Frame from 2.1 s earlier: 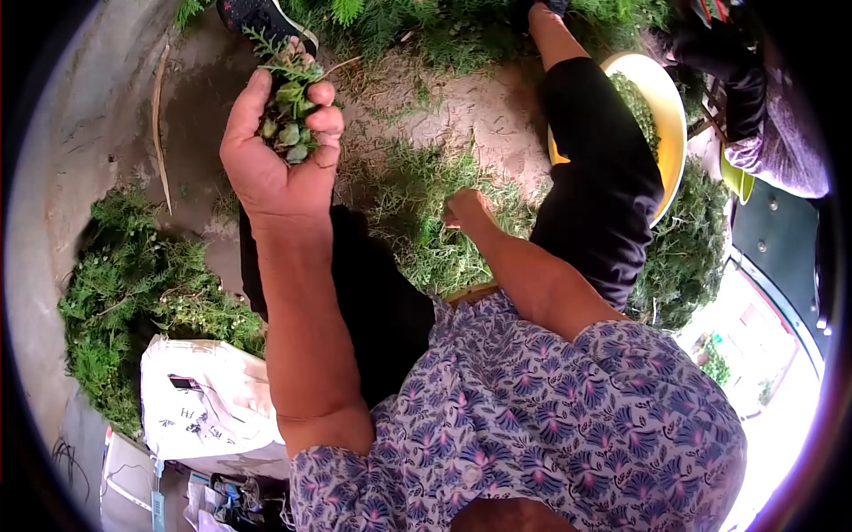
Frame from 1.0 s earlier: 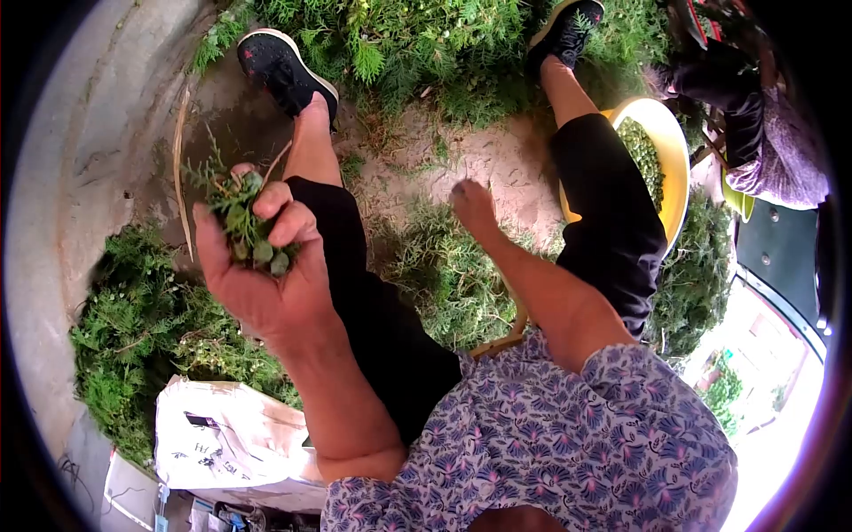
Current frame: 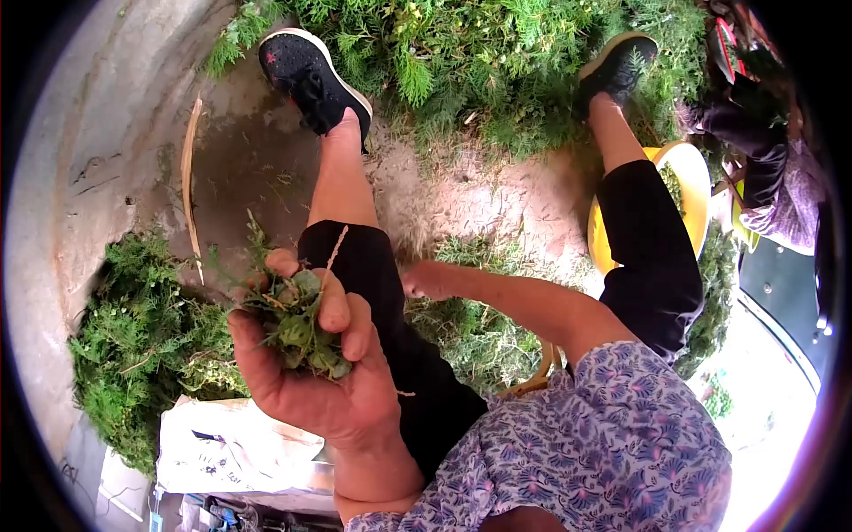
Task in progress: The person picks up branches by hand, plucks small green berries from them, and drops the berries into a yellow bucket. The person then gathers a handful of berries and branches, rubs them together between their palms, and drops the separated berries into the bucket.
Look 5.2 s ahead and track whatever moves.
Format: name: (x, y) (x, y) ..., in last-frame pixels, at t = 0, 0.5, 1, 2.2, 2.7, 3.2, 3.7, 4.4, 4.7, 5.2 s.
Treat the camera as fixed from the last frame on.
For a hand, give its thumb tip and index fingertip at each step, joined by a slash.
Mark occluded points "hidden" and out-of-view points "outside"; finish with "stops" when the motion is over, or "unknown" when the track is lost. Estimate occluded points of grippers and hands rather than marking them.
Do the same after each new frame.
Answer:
handful of green berries and sprigs: (297, 319) (307, 314) (332, 301) (501, 399) (587, 470) (609, 466) (597, 477) (603, 460) (605, 445) (607, 443)
left hand: (233, 323)/(257, 268) (241, 319)/(272, 262) (259, 306)/(294, 247) (471, 383)/(524, 375) (591, 469)/(617, 454) (616, 460)/(637, 458) (615, 470)/(624, 465) (616, 450)/(627, 443) (614, 432)/(629, 426) (625, 428)/(631, 417)
right hand: (406, 280)/(390, 270) (425, 306)/(414, 311) (481, 181)/(478, 169) (594, 348)/(590, 341) (730, 327)/(737, 314) (656, 457)/(667, 441) (632, 486)/(630, 472) (657, 449)/(649, 447) (666, 435)/(657, 437) (653, 428)/(651, 426)

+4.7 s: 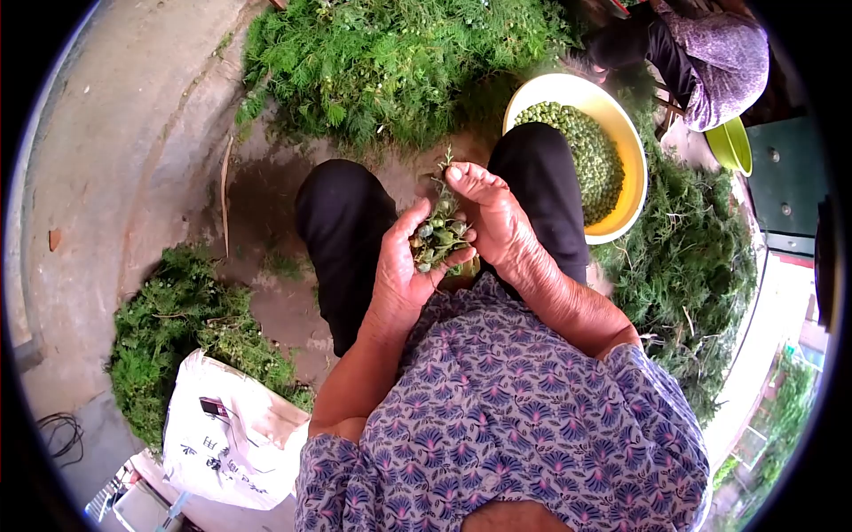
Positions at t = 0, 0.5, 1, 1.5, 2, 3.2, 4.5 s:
handful of green berries and sprigs: (438, 237) (443, 237) (435, 243) (413, 235) (411, 235) (399, 230) (407, 230)
left hand: (417, 203)/(447, 206) (429, 199)/(453, 203) (430, 211)/(446, 217) (401, 200)/(418, 202) (403, 202)/(421, 206) (386, 190)/(397, 191) (396, 195)/(413, 190)
right hand: (450, 170)/(445, 178) (441, 177)/(440, 178) (469, 152)/(465, 153) (435, 194)/(427, 195) (448, 168)/(447, 175) (434, 226)/(430, 220) (437, 212)/(434, 195)

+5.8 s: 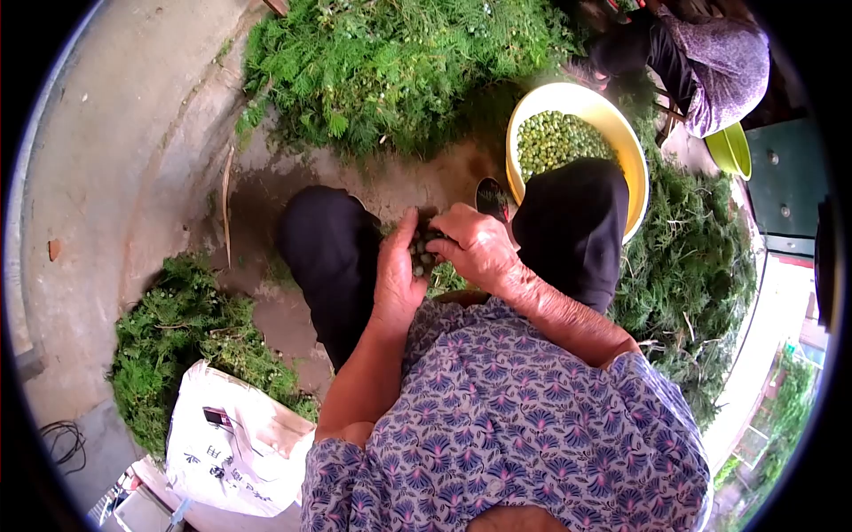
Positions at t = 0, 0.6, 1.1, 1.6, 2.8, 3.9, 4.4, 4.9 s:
handful of green berries and sprigs: (425, 247) (421, 243) (290, 127) (261, 131) (362, 169) (492, 219) (480, 249) (442, 241)
left hand: (405, 210)/(431, 211) (407, 207)/(427, 214) (274, 95)/(295, 91) (240, 106)/(260, 99) (364, 130)/(365, 137) (507, 190)/(505, 192) (498, 222)/(501, 227) (411, 198)/(454, 199)
right hand: (440, 240)/(439, 225) (496, 172)/(486, 175) (515, 136)/(513, 135) (460, 227)/(464, 219) (417, 121)/(417, 122) (539, 193)/(547, 167) (553, 187)/(538, 186) (524, 187)/(514, 190)

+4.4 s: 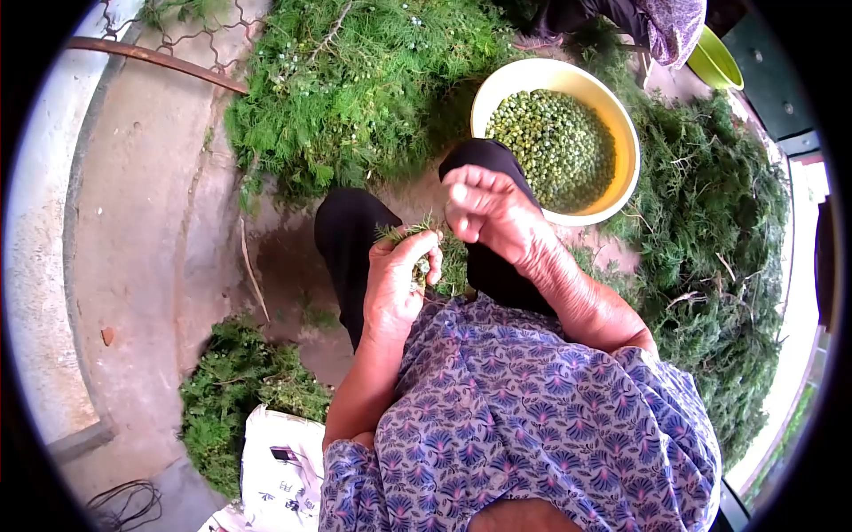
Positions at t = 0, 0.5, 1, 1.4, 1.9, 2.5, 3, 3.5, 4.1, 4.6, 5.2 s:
handful of green berries and sprigs: (418, 262) (394, 262) (393, 261) (390, 255) (322, 249) (257, 208) (217, 232) (305, 215) (374, 251) (371, 244) (370, 244)
left hand: (427, 234)/(433, 237) (359, 234)/(395, 223) (361, 229)/(390, 214) (357, 228)/(383, 212) (288, 233)/(307, 210) (233, 196)/(245, 174) (192, 227)/(201, 198) (272, 197)/(290, 180) (340, 221)/(362, 205) (339, 227)/(360, 205) (337, 227)/(358, 203)
right hand: (458, 187)/(450, 190) (439, 195)/(433, 201) (409, 252)/(398, 236) (412, 212)/(403, 209) (584, 98)/(564, 99) (480, 51)/(470, 49) (430, 186)/(429, 186) (414, 120)/(409, 112) (372, 234)/(360, 223) (398, 196)/(387, 189) (392, 238)/(385, 222)

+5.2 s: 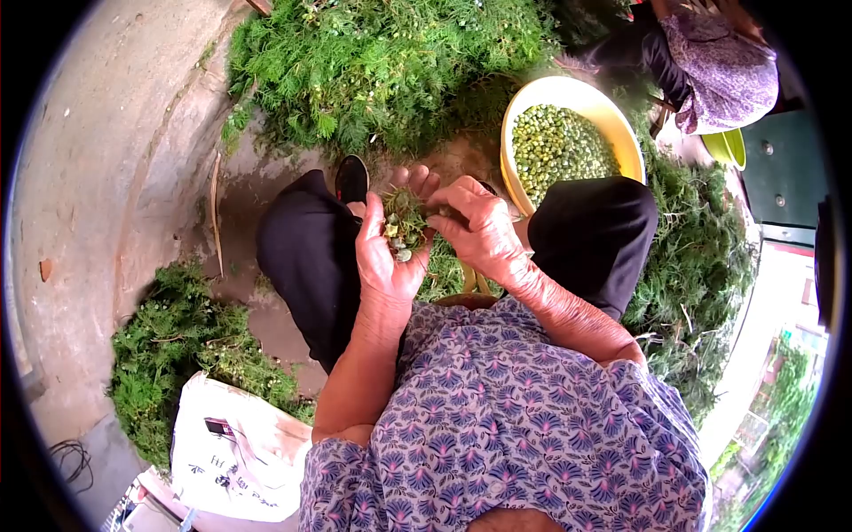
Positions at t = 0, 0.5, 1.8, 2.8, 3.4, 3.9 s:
handful of green berries and sprigs: (405, 223) (412, 235) hidden (416, 236) stops
right hand: (438, 224)/(436, 203) (432, 212)/(424, 196) (437, 223)/(424, 200) (451, 203)/(445, 181) (457, 193)/(451, 187) (430, 224)/(425, 210)

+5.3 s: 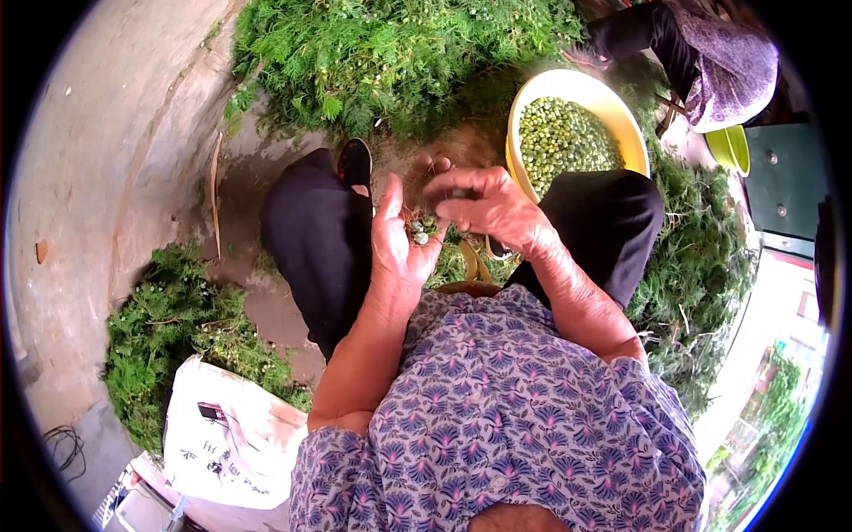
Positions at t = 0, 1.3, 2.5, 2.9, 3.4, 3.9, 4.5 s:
handful of green berries and sprigs: (422, 226) (429, 227) (431, 223) (433, 221) (444, 218) (444, 220) (441, 224)
left hand: (387, 176)/(422, 161) (405, 181)/(433, 166) (403, 175)/(440, 161) (408, 180)/(441, 167) (404, 183)/(447, 161) (405, 183)/(457, 161) (410, 190)/(443, 174)
right hand: (441, 206)/(431, 195) (446, 200)/(450, 177) (443, 210)/(437, 192) (473, 200)/(455, 179) (647, 150)/(652, 133) (469, 246)/(466, 220) (483, 206)/(480, 187)

